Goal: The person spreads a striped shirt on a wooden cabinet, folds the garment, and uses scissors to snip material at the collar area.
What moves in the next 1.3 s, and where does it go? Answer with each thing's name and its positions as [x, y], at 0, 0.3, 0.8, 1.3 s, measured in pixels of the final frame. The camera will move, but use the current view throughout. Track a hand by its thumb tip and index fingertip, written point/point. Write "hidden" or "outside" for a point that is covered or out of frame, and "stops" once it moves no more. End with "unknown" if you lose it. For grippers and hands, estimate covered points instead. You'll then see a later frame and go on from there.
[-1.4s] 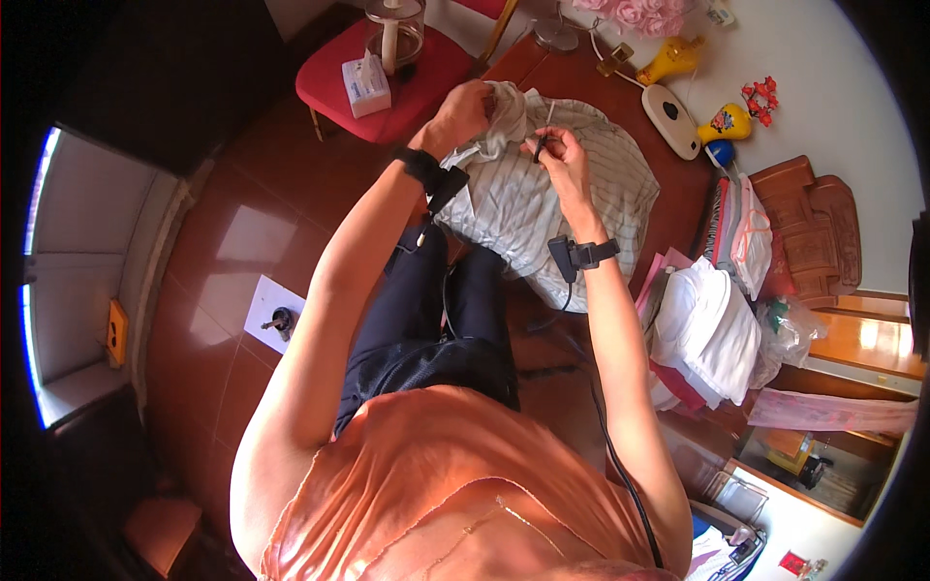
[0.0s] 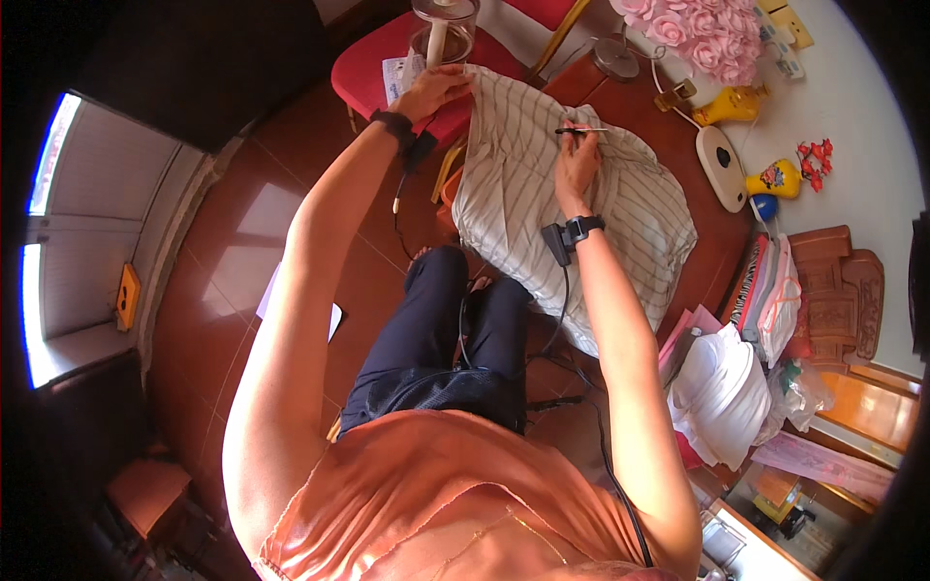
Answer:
left hand: [465, 66]/[469, 63] [476, 76]/[476, 67] [432, 71]/[436, 67] [468, 116]/[482, 107]

